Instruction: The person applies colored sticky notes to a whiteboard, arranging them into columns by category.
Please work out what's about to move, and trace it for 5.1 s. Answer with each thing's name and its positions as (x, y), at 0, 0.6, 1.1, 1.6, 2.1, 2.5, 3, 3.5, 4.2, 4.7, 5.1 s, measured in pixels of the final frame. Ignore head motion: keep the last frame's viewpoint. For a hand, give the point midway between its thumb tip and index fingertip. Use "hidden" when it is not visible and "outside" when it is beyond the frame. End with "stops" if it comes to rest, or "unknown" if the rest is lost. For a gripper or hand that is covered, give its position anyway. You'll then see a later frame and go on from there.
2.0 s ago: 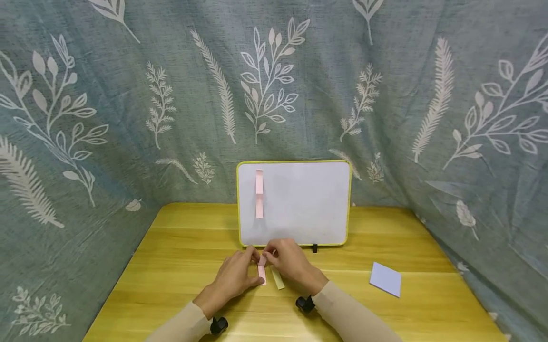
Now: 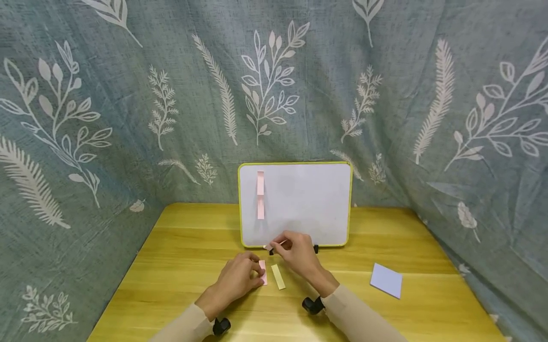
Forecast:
pink sticky note strip: (270, 247) (266, 238) (263, 233) stops
left hand: (271, 276) (264, 250) (255, 216) (259, 208) (259, 205) (260, 204) (260, 204) (263, 203) (262, 201) (263, 206) (263, 211)
right hand: (277, 242) (274, 242) (270, 239) (269, 237) (267, 236) (268, 235) (267, 235) (267, 236) (267, 237) (267, 239) (271, 239)

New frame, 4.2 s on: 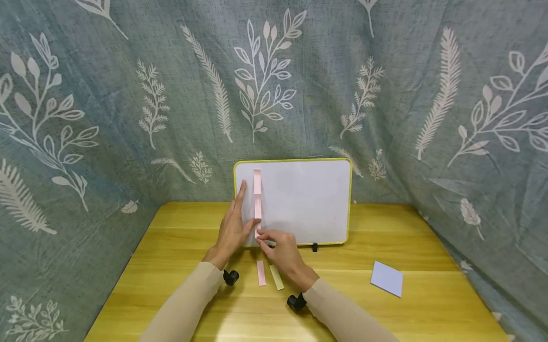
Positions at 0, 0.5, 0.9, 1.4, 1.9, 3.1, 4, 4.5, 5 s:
left hand: (260, 200) (260, 205) (260, 210) (259, 216) (258, 226) (274, 272) (281, 275) (286, 271) (286, 269)
right hand: (264, 237) (265, 239) (269, 239) (274, 242) (281, 249) (281, 276) (285, 275) (285, 272) (288, 266)

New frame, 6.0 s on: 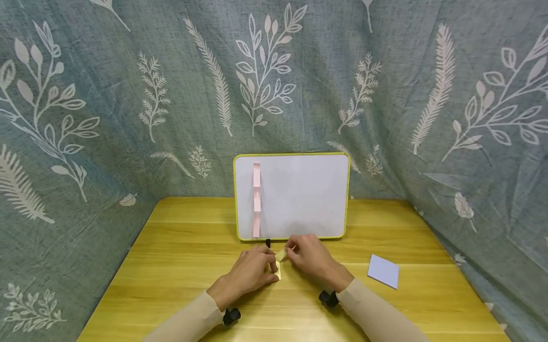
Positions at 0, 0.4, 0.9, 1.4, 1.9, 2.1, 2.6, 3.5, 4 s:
yellow sticky note strip: (281, 256) (281, 251) (281, 239) (280, 236) (280, 217) (280, 212) (280, 205) (285, 186) (282, 181)
left hand: (283, 273) (282, 274) (283, 274) (283, 275) (283, 273) (285, 268) (284, 247) (271, 180) (275, 164)
right hand: (293, 247) (292, 242) (294, 235) (293, 234) (292, 222) (292, 219) (293, 211) (294, 193) (293, 185)

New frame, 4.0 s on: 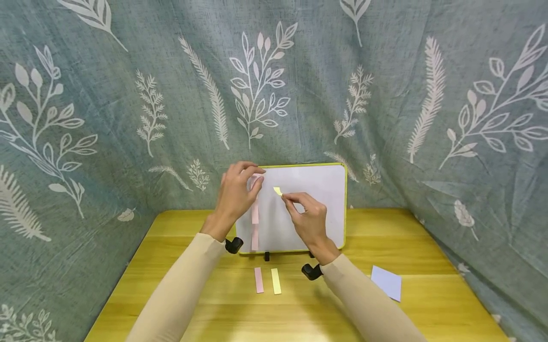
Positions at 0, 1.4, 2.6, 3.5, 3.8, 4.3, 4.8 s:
left hand: (271, 175) (276, 171) (281, 171) (281, 170) (280, 169) (276, 171) (276, 193)
right hand: (289, 196) (283, 190) (280, 193) (285, 198) (288, 203) (290, 215) (290, 230)

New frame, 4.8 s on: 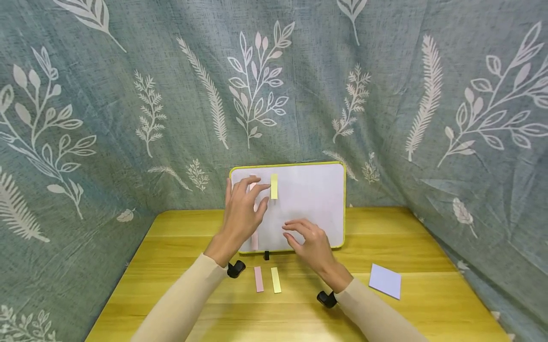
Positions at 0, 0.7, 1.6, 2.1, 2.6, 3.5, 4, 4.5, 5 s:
yellow sticky note strip: (276, 279) (276, 279) (276, 279) (276, 279) (276, 279) (275, 277) (277, 272) (279, 266) (278, 262)
left hand: (275, 192) (268, 230) (271, 266) (271, 276) (274, 278) (282, 276) (282, 277) (284, 280) (283, 282)
right hand: (290, 229) (280, 252) (279, 277) (279, 280) (281, 278) (281, 271) (283, 265) (287, 258) (287, 253)

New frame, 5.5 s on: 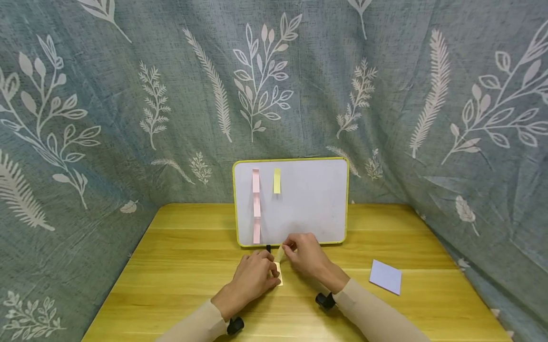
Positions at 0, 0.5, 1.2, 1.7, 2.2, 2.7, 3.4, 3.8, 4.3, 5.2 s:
yellow sticky note strip: (280, 254) (280, 251) (280, 233) (282, 224) (283, 213) (281, 208) (278, 204) stops
left hand: (285, 277) (284, 277) (284, 277) (286, 271) (285, 247) (273, 195) (279, 175) (282, 179) (284, 179) (286, 176)
right hand: (290, 245) (290, 242) (290, 231) (293, 225) (293, 220) (288, 216) (285, 212) stops

